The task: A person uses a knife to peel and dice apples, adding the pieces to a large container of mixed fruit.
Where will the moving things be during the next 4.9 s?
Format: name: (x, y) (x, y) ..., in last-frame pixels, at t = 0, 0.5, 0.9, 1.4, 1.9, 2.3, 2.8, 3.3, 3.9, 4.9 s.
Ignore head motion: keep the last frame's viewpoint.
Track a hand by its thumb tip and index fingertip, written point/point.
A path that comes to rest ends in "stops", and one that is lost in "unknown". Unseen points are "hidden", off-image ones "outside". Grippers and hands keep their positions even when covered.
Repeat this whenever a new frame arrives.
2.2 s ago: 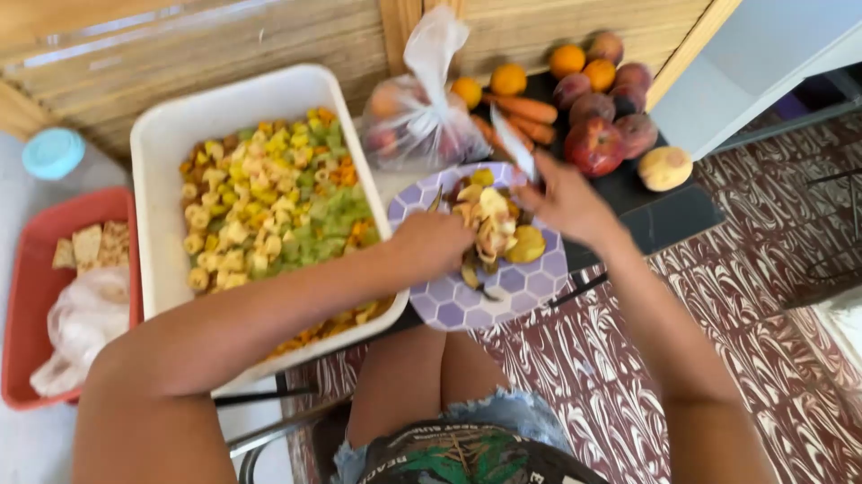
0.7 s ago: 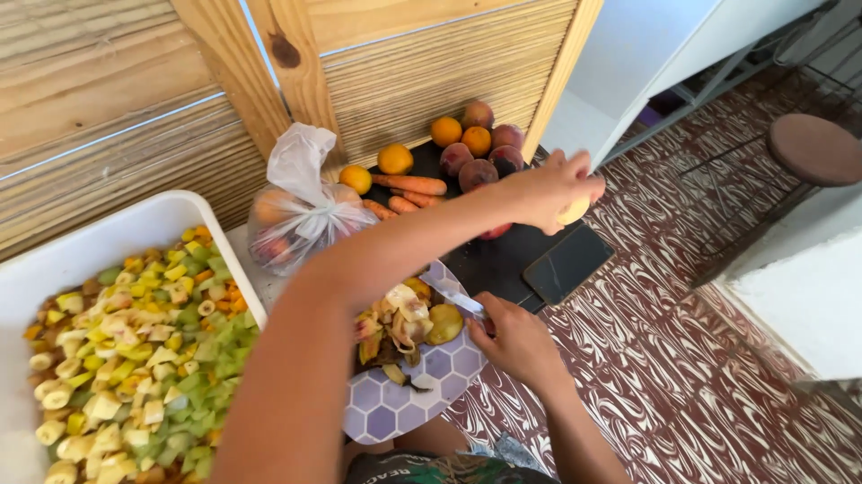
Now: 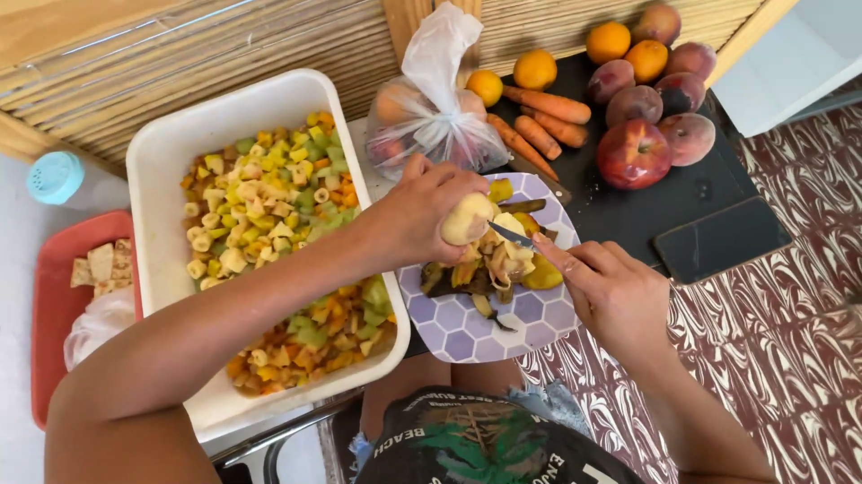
small kitchen knife: (536, 246) (534, 262) (541, 261) (529, 270) (546, 296) (560, 293) (519, 198) (524, 222) (489, 214) (489, 220)
pale yellow peeled apple: (466, 218) (483, 214) (496, 210) (501, 203) (505, 197) (467, 192) (458, 220) (436, 213) (460, 229) (452, 249)
left hand: (461, 258)/(487, 193) (480, 240)/(501, 189) (487, 258)/(513, 180) (502, 232)/(500, 168) (512, 212)/(523, 207) (471, 232)/(456, 163) (454, 230)/(475, 170) (443, 214)/(451, 172) (461, 194)/(482, 188) (460, 254)/(418, 222)
right hand: (564, 265)/(542, 246) (535, 268)/(520, 241) (538, 264)/(525, 236) (535, 265)/(517, 243) (551, 265)/(525, 241) (545, 262)/(520, 257) (481, 256)/(516, 199) (536, 224)/(545, 211) (472, 264)/(502, 212) (494, 229)/(495, 254)

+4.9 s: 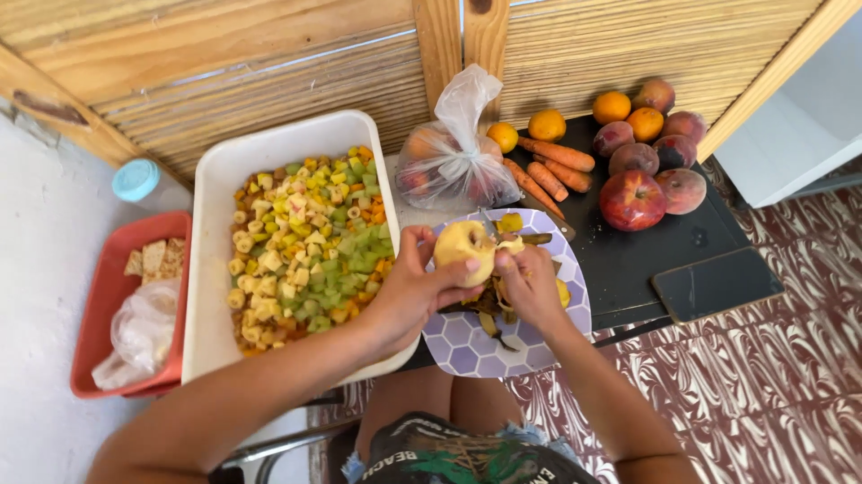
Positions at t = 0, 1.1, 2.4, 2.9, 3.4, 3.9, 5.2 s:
small kitchen knife: (498, 245) (516, 254) (514, 259) (509, 257) (519, 245) (507, 290) (501, 254)
pale yellow peeled apple: (465, 253) (486, 260) (484, 260) (478, 259) (485, 269) (464, 259) (470, 256)
left hand: (471, 263)/(437, 237) (511, 282)/(466, 247) (508, 276)/(466, 244) (480, 267)/(451, 264) (481, 265)/(485, 240) (431, 251)/(451, 238) (465, 260)/(452, 236)
right hand: (502, 251)/(502, 276) (507, 273)/(529, 278) (508, 260)/(523, 288) (499, 261)/(511, 286) (522, 250)/(518, 270) (503, 299)/(526, 296) (483, 277)/(513, 256)

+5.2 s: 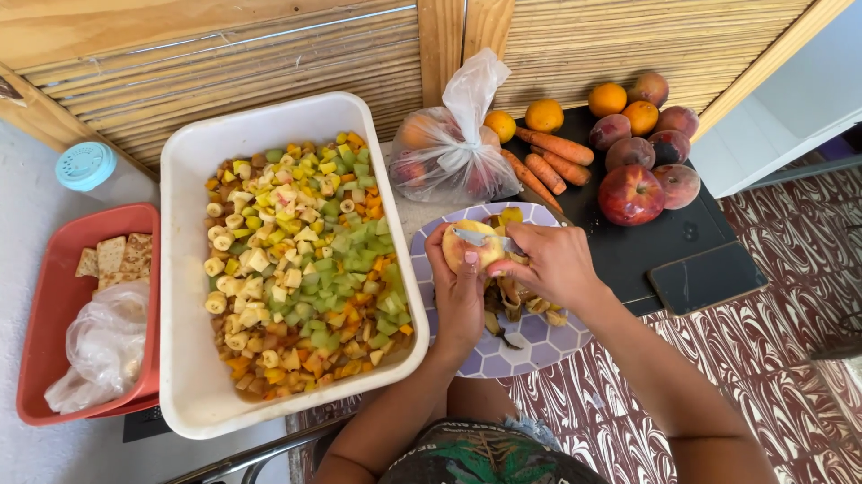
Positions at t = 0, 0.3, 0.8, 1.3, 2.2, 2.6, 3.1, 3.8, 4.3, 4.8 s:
small kitchen knife: (504, 245) (506, 248) (530, 264) (518, 231) (513, 236) (511, 248) (514, 242) (519, 234) (521, 225) (530, 230)
pale yellow peeled apple: (471, 247) (474, 242) (458, 231) (490, 239) (485, 232) (488, 234) (489, 238) (490, 243) (488, 229) (490, 228)
left hand: (469, 251)/(451, 225) (459, 250)/(450, 227) (416, 234)/(455, 218) (454, 237)/(468, 214) (455, 235)/(460, 217) (462, 235)/(467, 215) (456, 232)/(469, 212) (468, 221)/(478, 212) (465, 229)/(474, 218) (491, 232)/(469, 221)
right hand: (486, 269)/(515, 246) (491, 255)/(522, 258) (518, 273)/(546, 261) (484, 270)/(530, 245) (491, 255)/(528, 246) (496, 251)/(526, 260) (507, 287)/(532, 275) (486, 278)/(522, 233) (493, 259)/(527, 220) (514, 241)/(535, 226)

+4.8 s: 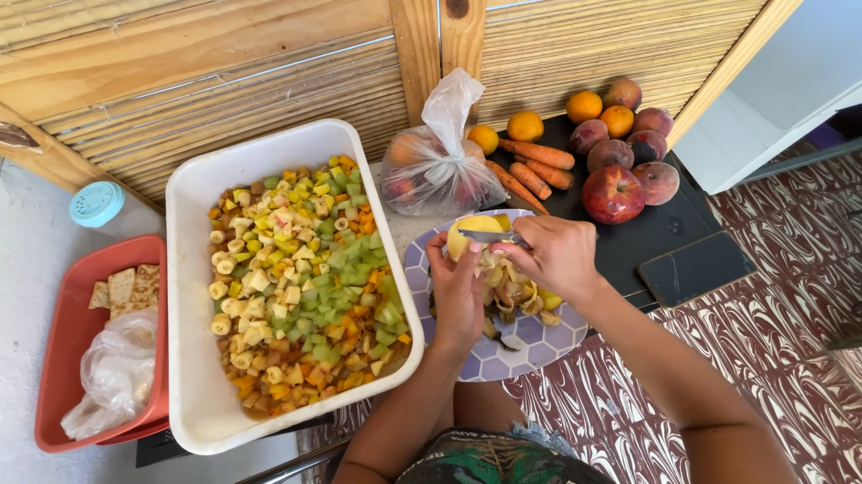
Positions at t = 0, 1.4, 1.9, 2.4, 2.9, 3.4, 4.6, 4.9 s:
small kitchen knife: (512, 238) (492, 247) (496, 239) (505, 235) (494, 239) (487, 278) (506, 222) (500, 234)
pale yellow peeled apple: (474, 239) (470, 246) (468, 241) (475, 246) (467, 245) (451, 241) (480, 254) (483, 255)
left hand: (474, 243)/(454, 234) (448, 242)/(454, 227) (445, 240)/(449, 230) (463, 244)/(453, 235) (458, 240)/(449, 224) (417, 234)/(455, 225) (457, 232)/(466, 226) (457, 233)/(462, 226)
right hand: (498, 249)/(517, 234) (470, 285)/(503, 251) (471, 276)/(503, 239) (499, 239)/(507, 246) (476, 258)/(514, 254) (476, 296)/(505, 277) (479, 283)/(515, 244) (475, 282)/(500, 241)

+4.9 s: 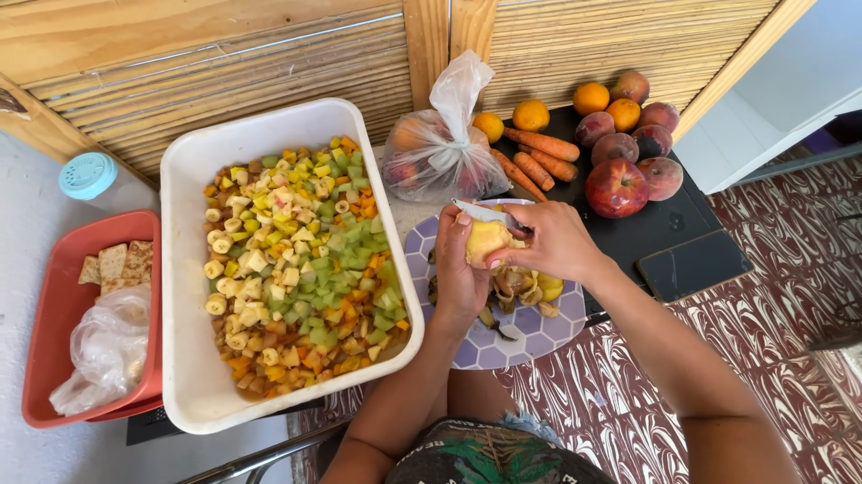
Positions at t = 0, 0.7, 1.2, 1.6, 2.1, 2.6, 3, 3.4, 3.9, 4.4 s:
small kitchen knife: (506, 219) (502, 229) (507, 229) (527, 248) (508, 224) (507, 234) (494, 243) (524, 230) (521, 219) (424, 166)
pale yellow peeled apple: (488, 241) (480, 225) (482, 235) (472, 224) (486, 244) (484, 236) (481, 231) (483, 234) (485, 217) (377, 245)
left hand: (463, 217)/(467, 210) (457, 207)/(457, 203) (463, 215)/(456, 215) (444, 211)/(451, 213) (473, 212)/(475, 213) (461, 209)/(473, 211) (455, 212)/(461, 215) (452, 215)/(452, 216) (449, 205)/(466, 199) (400, 237)/(355, 192)
right hand: (480, 267)/(506, 226) (486, 247)/(511, 226) (501, 233)/(525, 233) (518, 262)/(542, 252) (482, 268)/(518, 234) (472, 270)/(517, 238) (482, 252)/(513, 247) (498, 243)/(539, 245) (528, 223)/(536, 248) (428, 190)/(423, 173)

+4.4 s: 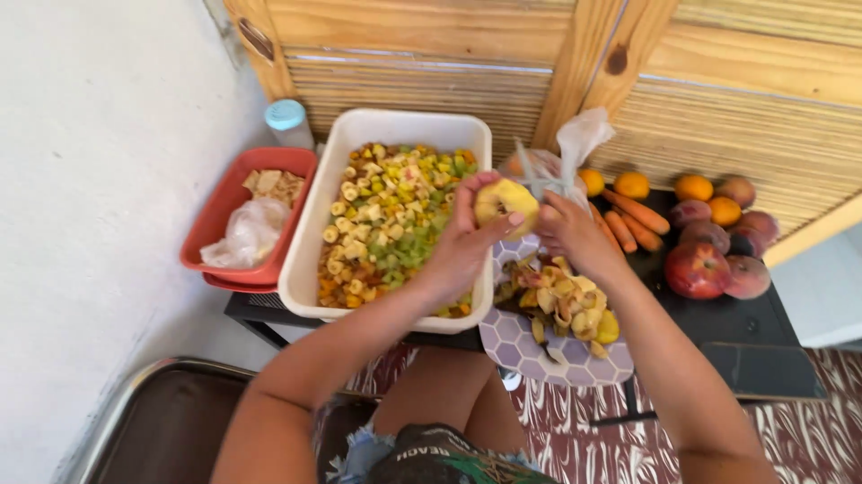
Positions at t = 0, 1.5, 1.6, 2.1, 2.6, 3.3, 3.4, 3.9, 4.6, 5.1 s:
small kitchen knife: (537, 188) hidden hidden (425, 187) (423, 208) (416, 209) (411, 211) (415, 218) (427, 197) (441, 184)
pale yellow peeled apple: (505, 208) (372, 180) (375, 184) (323, 290) stops
peeled apple chunk: hidden hidden hidden (373, 205) (383, 194) (381, 206) (386, 207) (385, 210) (398, 213) (391, 197)
left hand: (516, 217)/(490, 178) (377, 190)/(353, 123) (378, 199)/(385, 157) (368, 191)/(389, 193) (384, 183)/(402, 185) (368, 170)/(401, 193) (377, 181)/(402, 193) (394, 198)/(405, 199) (400, 192)/(406, 209) (406, 181)/(414, 200)
right hand: (535, 206)/(532, 196) (384, 173)/(415, 209) (374, 180)/(412, 214) (441, 196)/(438, 195) (440, 210)/(445, 207) (431, 214)/(441, 211) (423, 213)/(434, 213) (425, 220)/(428, 217) (437, 184)/(439, 190) (442, 181)/(448, 179)

